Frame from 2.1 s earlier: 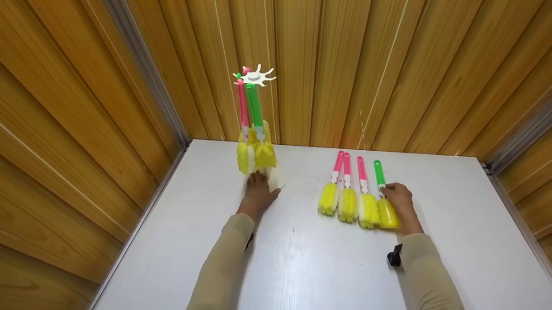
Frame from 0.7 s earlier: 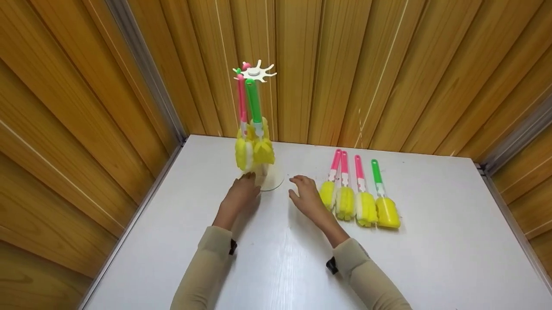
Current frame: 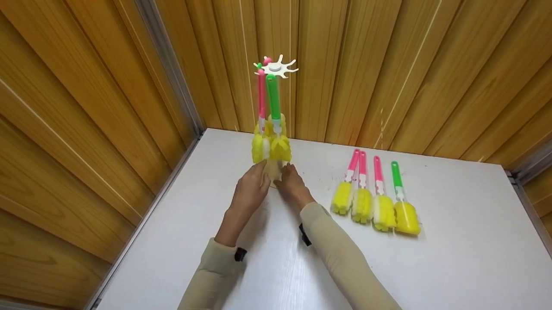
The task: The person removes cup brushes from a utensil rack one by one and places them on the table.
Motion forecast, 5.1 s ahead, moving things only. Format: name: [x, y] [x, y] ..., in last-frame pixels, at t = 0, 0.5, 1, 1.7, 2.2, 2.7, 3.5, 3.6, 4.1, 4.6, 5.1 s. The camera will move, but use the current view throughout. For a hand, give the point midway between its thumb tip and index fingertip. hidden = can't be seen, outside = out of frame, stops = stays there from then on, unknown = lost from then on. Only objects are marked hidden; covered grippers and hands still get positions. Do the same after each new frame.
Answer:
green-handled yellow sponge brush: [276, 123] [276, 123] [276, 123] [276, 125] [279, 130] [275, 133] [272, 136] [273, 136] [271, 134] [260, 133] [244, 141]
left hand: [272, 169] [279, 157] [281, 138] [282, 132] [287, 136] [283, 141] [279, 145] [279, 144] [277, 142] [267, 142] [251, 149]

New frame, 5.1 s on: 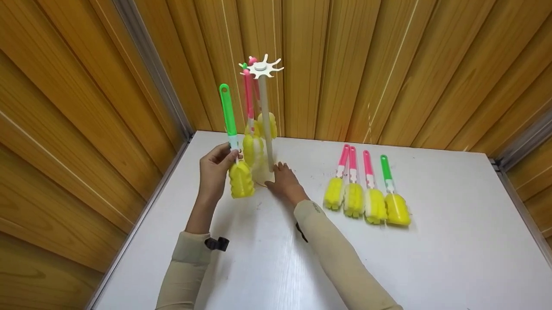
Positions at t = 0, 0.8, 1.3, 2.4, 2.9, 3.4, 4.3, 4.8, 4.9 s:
green-handled yellow sponge brush: [234, 142] [230, 156] [234, 164] [247, 174] stops
left hand: [241, 149] [235, 163] [238, 169] [249, 172] [251, 173] [254, 174] [250, 170] [236, 161] [236, 157]

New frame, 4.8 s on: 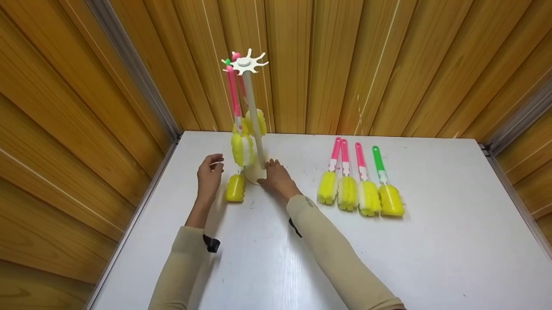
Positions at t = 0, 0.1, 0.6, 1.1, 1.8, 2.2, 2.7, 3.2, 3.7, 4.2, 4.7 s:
pink-handled yellow sponge brush: [238, 120] [238, 120] [238, 120] [238, 121] [241, 121] [239, 121] [237, 122] [238, 126] [238, 126] [233, 124] [226, 123]
left hand: [226, 161] [225, 157] [230, 130] [239, 120] [246, 118] [245, 119] [243, 120] [246, 129] [245, 129] [240, 126] [232, 126]

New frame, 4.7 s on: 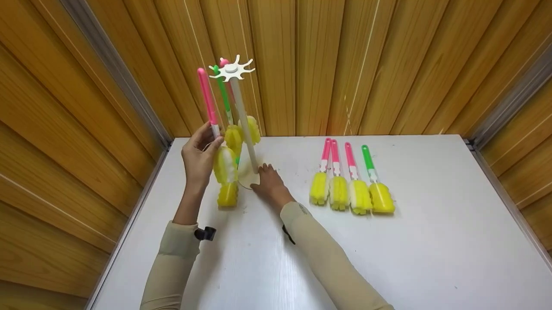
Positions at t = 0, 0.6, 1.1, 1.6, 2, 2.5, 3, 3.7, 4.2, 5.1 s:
pink-handled yellow sponge brush: [216, 129] [207, 134] [202, 141] [200, 151] [198, 160] [198, 167] [198, 166] [209, 162] [211, 167] [214, 172]
left hand: [221, 132] [213, 137] [208, 143] [204, 152] [202, 162] [199, 171] [200, 170] [209, 163] [212, 166] [216, 172]

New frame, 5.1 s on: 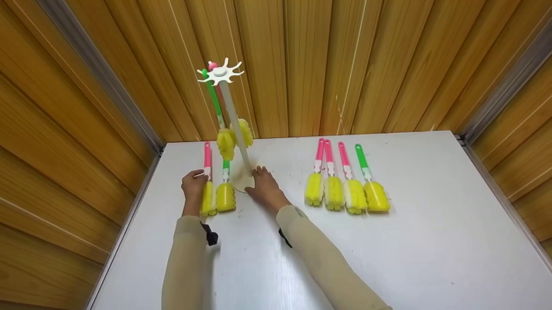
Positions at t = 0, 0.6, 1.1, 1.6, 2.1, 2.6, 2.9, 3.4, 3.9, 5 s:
left hand: [210, 177] [213, 177] [216, 177] [217, 177] [216, 169] [213, 137] [219, 131] [224, 125] [225, 120] [226, 126]

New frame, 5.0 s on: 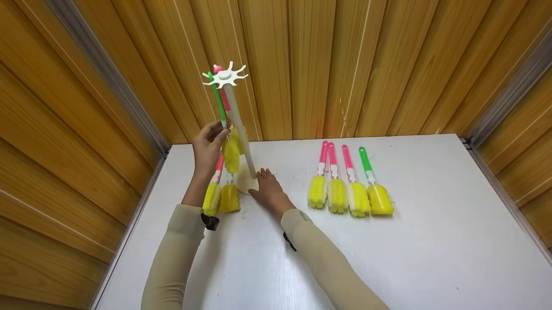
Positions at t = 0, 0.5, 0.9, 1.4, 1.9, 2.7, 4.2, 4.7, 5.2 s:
green-handled yellow sponge brush: [223, 125] [221, 129] [219, 130] [216, 129] [209, 132] [204, 139] [198, 157] [196, 160] [196, 162]
left hand: [230, 128] [227, 132] [225, 133] [222, 131] [215, 135] [211, 142] [204, 158] [201, 162] [200, 163]

